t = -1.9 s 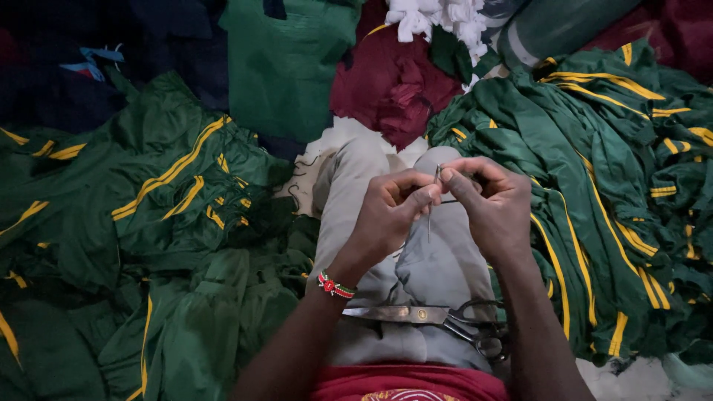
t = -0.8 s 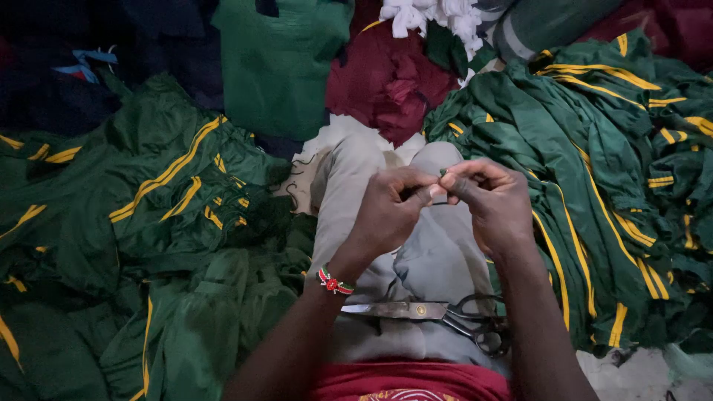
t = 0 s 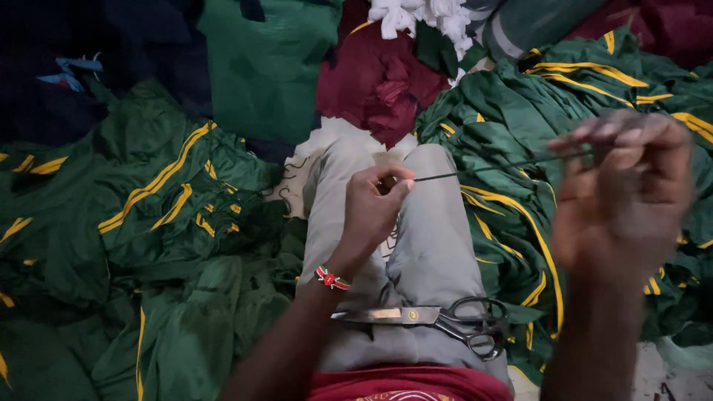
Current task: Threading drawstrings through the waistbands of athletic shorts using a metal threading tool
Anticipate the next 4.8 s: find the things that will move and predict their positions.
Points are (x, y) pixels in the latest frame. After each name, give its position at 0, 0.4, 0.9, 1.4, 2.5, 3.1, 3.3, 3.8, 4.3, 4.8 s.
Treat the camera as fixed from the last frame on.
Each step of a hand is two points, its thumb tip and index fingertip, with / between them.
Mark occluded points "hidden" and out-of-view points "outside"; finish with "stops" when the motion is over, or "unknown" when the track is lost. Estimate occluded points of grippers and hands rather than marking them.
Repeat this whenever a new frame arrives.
thin metal threading tool: (399, 182) (470, 193) (555, 196) (600, 198) (494, 48) (450, 53) (437, 67) (488, 72) (543, 77) (450, 157)
dark green drawstring: (479, 169) (461, 229) (478, 217) (455, 225) (455, 193) (408, 147) (371, 273) stops
green shorts with yellow stripes: hidden hidden (640, 241) (609, 225) (482, 94) (408, 79) (420, 115) (423, 150) (451, 170) (418, 189)
left hand: (414, 183)/(417, 181) (477, 199)/(480, 182) (468, 214)/(450, 214) (449, 204)/(426, 217) (467, 85)/(470, 21) (414, 45)/(386, 33) (404, 63)/(394, 39) (340, 170)/(372, 112) (393, 140)/(417, 129) (408, 171)/(426, 148)
right hand: (592, 145)/(611, 143) (480, 191)/(455, 212) (624, 215)/(649, 218) (573, 216)/(603, 215) (470, 58)/(482, 59) (415, 94)/(454, 90) (429, 111)/(456, 109) (511, 104)/(521, 127) (547, 98)/(546, 120) (486, 141)/(502, 176)

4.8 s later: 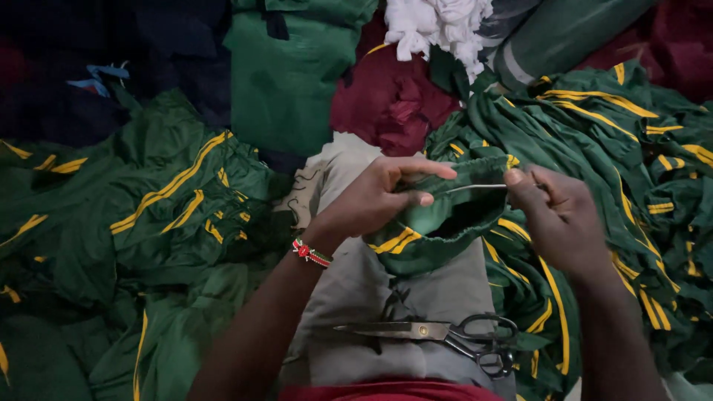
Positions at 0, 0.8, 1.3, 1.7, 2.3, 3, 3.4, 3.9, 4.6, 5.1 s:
thin metal threading tool: (477, 187) (472, 177) (472, 189) (482, 168) hidden hidden hidden hidden hidden hidden
dark green drawstring: (392, 301) (392, 301) (392, 301) (392, 301) (405, 292) (404, 291) (403, 292) (401, 289) (399, 291) (394, 284)
green shorts with yellow stripes: (443, 217) (438, 215) (426, 225) (427, 207) (445, 193) (439, 206) (443, 203) (441, 205) (441, 205) (428, 204)
left hand: (434, 199)/(453, 177) (437, 197)/(454, 167) (440, 201)/(459, 173) (414, 168)/(420, 160) (416, 163)/(436, 145) (446, 151)/(447, 154) (421, 173)/(438, 157) (445, 161)/(448, 156) (449, 170)/(450, 166) (436, 169)/(420, 180)
right hand: (515, 174)/(529, 209) (500, 167)/(526, 206) (453, 193)/(463, 181) (451, 162)/(458, 158) (488, 152)/(489, 155) (457, 157)/(470, 154) (460, 170)/(471, 154) (466, 160)/(468, 156) (468, 163)/(482, 172) (501, 142)/(444, 173)

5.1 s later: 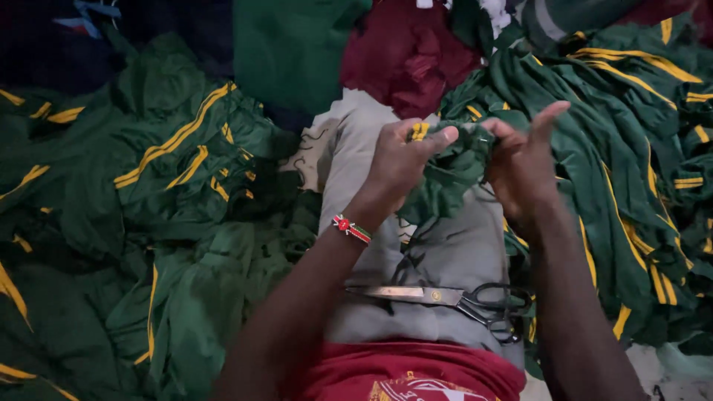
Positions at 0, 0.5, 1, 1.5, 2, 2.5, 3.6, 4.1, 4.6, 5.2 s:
dark green drawstring: (408, 256) (416, 242) (432, 230) (419, 246) (417, 248) (410, 252) (408, 256) (408, 255) (413, 248) (415, 249)
green shorts with yellow stripes: (448, 173) (477, 143) (473, 148) (472, 161) (471, 173) (464, 173) (459, 156) (468, 163) (456, 163) (473, 161)
left hand: (460, 134)/(441, 145) (490, 84)/(485, 104) (481, 93)/(479, 80) (439, 132)/(460, 102) (467, 134)/(482, 131) (465, 146)/(475, 143) (437, 117)/(433, 156) (444, 124)/(445, 120) (416, 129)/(435, 112) (436, 145)/(451, 121)
right hand: (538, 106)/(468, 139) (507, 101)/(523, 62) (495, 97)/(506, 88) (489, 114)/(506, 99) (465, 130)/(477, 103) (493, 126)/(508, 132) (559, 109)/(561, 102) (510, 100)/(519, 115) (507, 113)/(510, 117) (504, 115)/(521, 110)

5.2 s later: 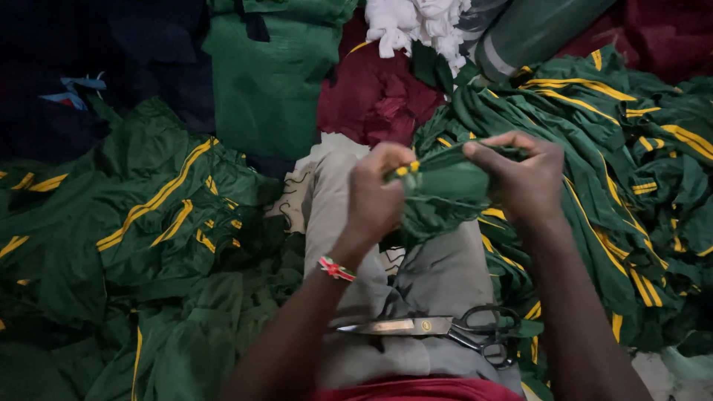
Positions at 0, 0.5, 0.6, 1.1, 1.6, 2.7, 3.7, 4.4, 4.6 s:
green shorts with yellow stripes: (440, 192) (429, 206) (433, 210) (441, 185) (426, 183) (456, 201) (457, 218) (455, 222) (454, 224)
left hand: (405, 181)/(415, 159) (430, 174)/(427, 180) (438, 170)/(436, 181) (404, 159)/(398, 169) (390, 155)/(369, 192) (440, 166)/(440, 153) (451, 185)/(462, 184) (447, 178)/(455, 186) (451, 178)/(457, 189)
right hand: (460, 148)/(474, 142) (439, 152)/(448, 166) (449, 143)/(447, 163) (537, 157)/(543, 170) (515, 171)/(521, 148) (477, 153)/(491, 154) (442, 176)/(445, 164) (475, 171)/(490, 179) (470, 170)/(489, 180)

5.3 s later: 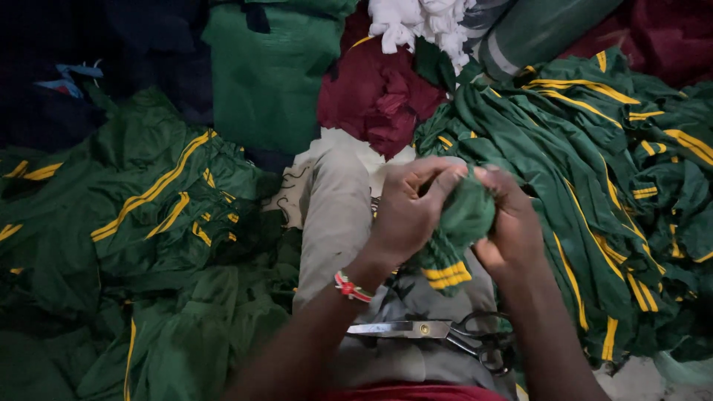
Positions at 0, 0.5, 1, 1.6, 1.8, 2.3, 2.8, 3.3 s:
thin metal threading tool: hidden hidden (479, 161) (525, 141) (510, 139) (508, 168) (555, 174) hidden
dark green drawstring: hidden hidden hidden (496, 154) (465, 166) (488, 179) (468, 180) hidden
green shorts with yellow stripes: (459, 225) (435, 182) (432, 204) (428, 195) (413, 200) (417, 209) (392, 208) (401, 205)
left hand: (460, 167)/(470, 170) (443, 129)/(439, 121) (454, 145)/(463, 167) (423, 183)/(416, 174) (447, 186)/(442, 178) (477, 174)/(455, 179) (396, 156)/(374, 179) (406, 175)/(413, 182)
right hand: (478, 177)/(483, 192) (449, 153)/(441, 146) (470, 156)/(446, 136) (538, 125)/(520, 141) (514, 129)/(494, 146) (550, 126)/(541, 140) (567, 158)/(567, 163) (517, 159)/(521, 175)

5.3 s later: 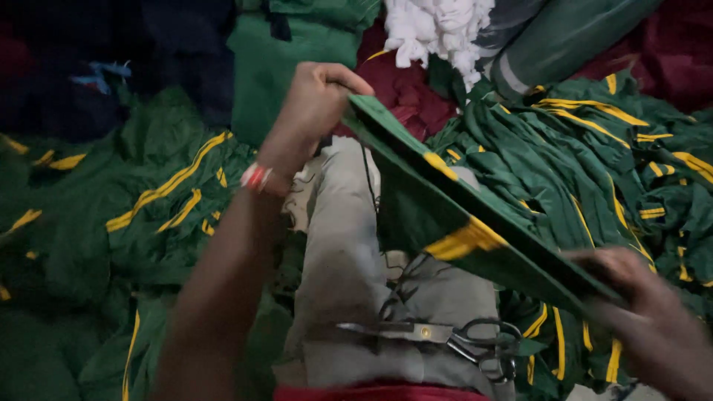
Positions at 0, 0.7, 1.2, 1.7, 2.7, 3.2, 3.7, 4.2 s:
black-handled tailor's scissors: (431, 333) (431, 333) (429, 324) (438, 273) (388, 314) (397, 304) stops
dark green drawstring: (401, 276) (406, 172) (383, 184) (350, 212) (345, 240) hidden hidden hidden
green shorts with yellow stripes: (457, 212) (445, 202) (445, 202) (445, 202) (445, 202) (445, 202) (441, 173) (270, 29)
left hand: (353, 103)/(372, 97) (402, 182)/(401, 189) (367, 192)/(364, 209) (334, 227)/(331, 233) (309, 219)/(314, 213) (466, 222)/(473, 217) (432, 117)/(429, 106) (263, 0)/(264, 6)
right hand: (583, 300)/(572, 262) (482, 352)/(484, 325) (481, 358)/(474, 337) (468, 346)/(490, 317) (441, 341)/(429, 313) (435, 233)/(475, 218) (398, 217)/(420, 222) (388, 218)/(410, 224)

